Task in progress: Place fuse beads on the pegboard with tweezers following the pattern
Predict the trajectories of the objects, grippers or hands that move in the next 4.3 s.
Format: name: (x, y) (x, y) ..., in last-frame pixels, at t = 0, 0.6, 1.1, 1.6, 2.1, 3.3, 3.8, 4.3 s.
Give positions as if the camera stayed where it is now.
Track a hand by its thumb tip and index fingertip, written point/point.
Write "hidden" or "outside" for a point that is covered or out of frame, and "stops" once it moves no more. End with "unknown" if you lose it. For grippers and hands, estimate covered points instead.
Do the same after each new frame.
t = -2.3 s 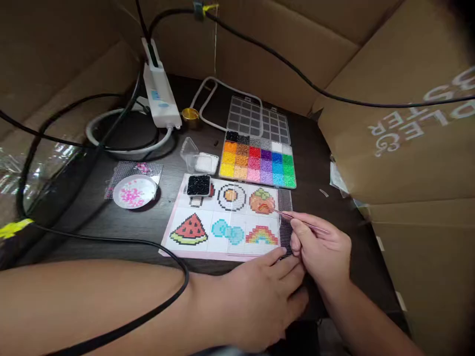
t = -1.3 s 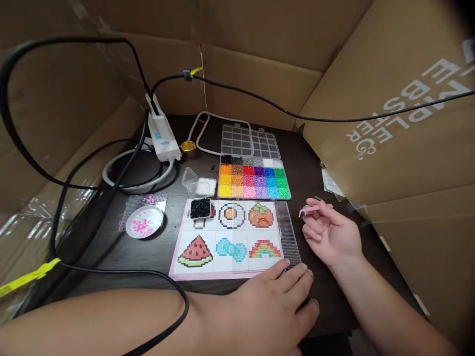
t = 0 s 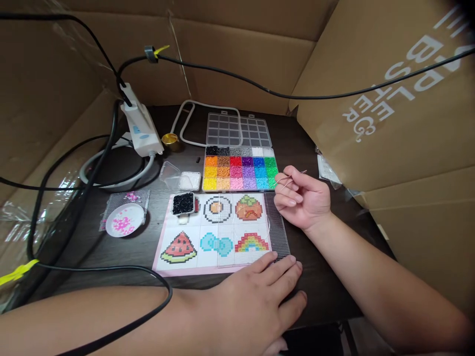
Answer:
pink tweezers: (291, 177) (285, 174) (284, 174) (283, 173) (278, 172) (229, 170) (227, 171) (231, 168)
left hand: (293, 348)/(307, 296) (293, 349)/(307, 295) (294, 349)/(307, 296) (291, 332)/(304, 295) (291, 319)/(303, 295) (288, 319)/(302, 298) (288, 314)/(301, 297) (291, 334)/(302, 296)
right hand: (288, 170)/(297, 181) (287, 169)/(286, 170) (286, 170)/(284, 170) (279, 169)/(275, 168) (266, 171)/(265, 169) (218, 171)/(218, 171) (217, 172)/(216, 171) (218, 169)/(220, 169)

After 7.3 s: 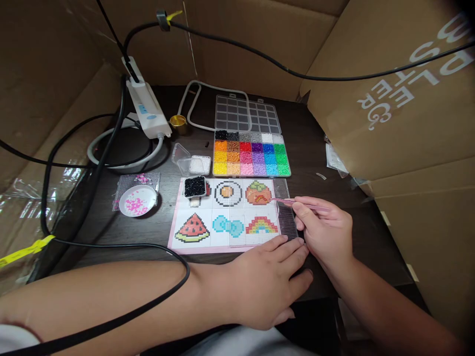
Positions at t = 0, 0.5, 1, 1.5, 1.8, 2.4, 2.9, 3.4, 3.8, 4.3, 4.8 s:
right hand: (294, 201)/(292, 199) (295, 200)/(293, 199) (292, 203)/(290, 200) (289, 203)/(288, 201) (290, 204)/(289, 202) (288, 202)/(287, 200) (287, 202)/(287, 200) (288, 203)/(287, 200) (288, 204)/(288, 201) (289, 204)/(289, 200) (306, 195)/(307, 192)

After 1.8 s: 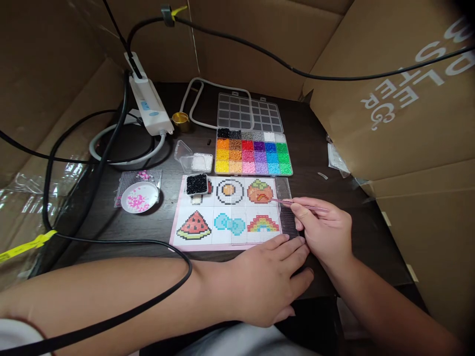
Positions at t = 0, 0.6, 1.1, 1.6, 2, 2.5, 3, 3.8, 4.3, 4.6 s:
pink tweezers: (301, 204) (300, 203) (300, 203) (300, 203) (300, 204) (299, 204) (308, 196) (316, 192) (316, 193) (310, 186)
right hand: (292, 202)/(291, 201) (290, 201)/(289, 198) (289, 201)/(288, 198) (290, 201)/(289, 199) (290, 202)/(290, 200) (291, 202)/(291, 199) (308, 194)/(309, 191) (318, 180)/(314, 189) (320, 180)/(314, 186) (323, 169)/(315, 176)

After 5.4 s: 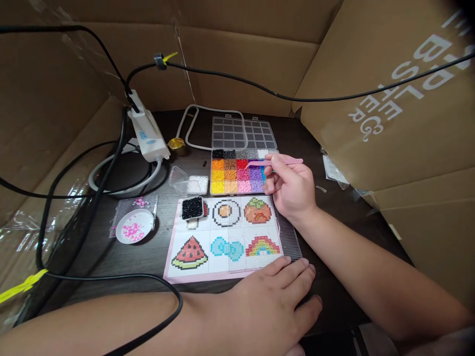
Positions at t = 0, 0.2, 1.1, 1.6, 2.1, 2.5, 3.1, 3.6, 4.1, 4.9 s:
pink tweezers: (273, 162) (270, 166) (269, 167) (269, 167) (269, 167) (265, 170) (267, 167) (269, 165) (273, 175) (269, 171)
left hand: (314, 355)/(321, 299) (313, 355)/(320, 299) (310, 349)/(321, 298) (315, 355)/(321, 299) (310, 353)/(321, 299) outside/(321, 299) (306, 327)/(318, 301) (310, 345)/(320, 300) outside/(319, 301) (306, 329)/(319, 299)
right hand: (273, 155)/(266, 160) (269, 161)/(261, 163) (267, 159)/(260, 165) (267, 159)/(260, 165) (267, 159)/(260, 165) (260, 165)/(250, 168) (262, 165)/(260, 158) (266, 160)/(260, 158) (260, 170)/(264, 172) (258, 166)/(253, 162)

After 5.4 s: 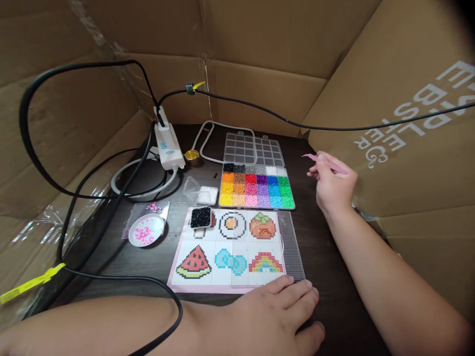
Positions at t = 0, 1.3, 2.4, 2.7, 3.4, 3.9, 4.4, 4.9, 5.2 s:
pink tweezers: (325, 163) (317, 196) (315, 197) (316, 197) (317, 199) (297, 221) stops
left hand: (311, 354)/(322, 324) (311, 354)/(324, 323) outside/(323, 324) unknown
right hand: (318, 153)/(315, 152) (307, 194)/(308, 195) (305, 197)/(306, 198) (308, 195)/(311, 196) (309, 197)/(311, 198) (283, 222)/(284, 223) (282, 225)/(283, 226) stops

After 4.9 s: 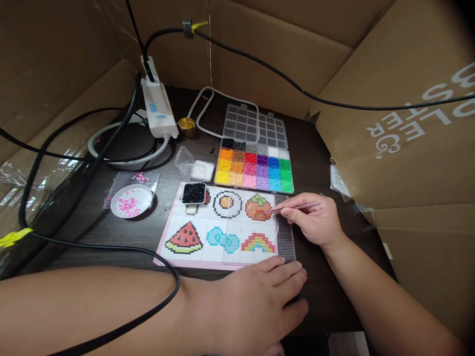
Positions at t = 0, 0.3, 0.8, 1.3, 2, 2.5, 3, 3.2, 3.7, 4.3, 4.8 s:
pink tweezers: (295, 208) (295, 208) (293, 208) (293, 208) (296, 207) (297, 204) (295, 203) (296, 195) (317, 180) (272, 169) (254, 164)
right hand: (280, 210)/(279, 209) (281, 211)/(280, 210) (280, 212)/(280, 211) (279, 212)/(280, 210) (280, 210)/(281, 210) (286, 205)/(284, 205) (284, 203)/(283, 204) (287, 194)/(286, 195) (307, 176)/(306, 176) (260, 166)/(260, 168) (238, 162)/(241, 164)

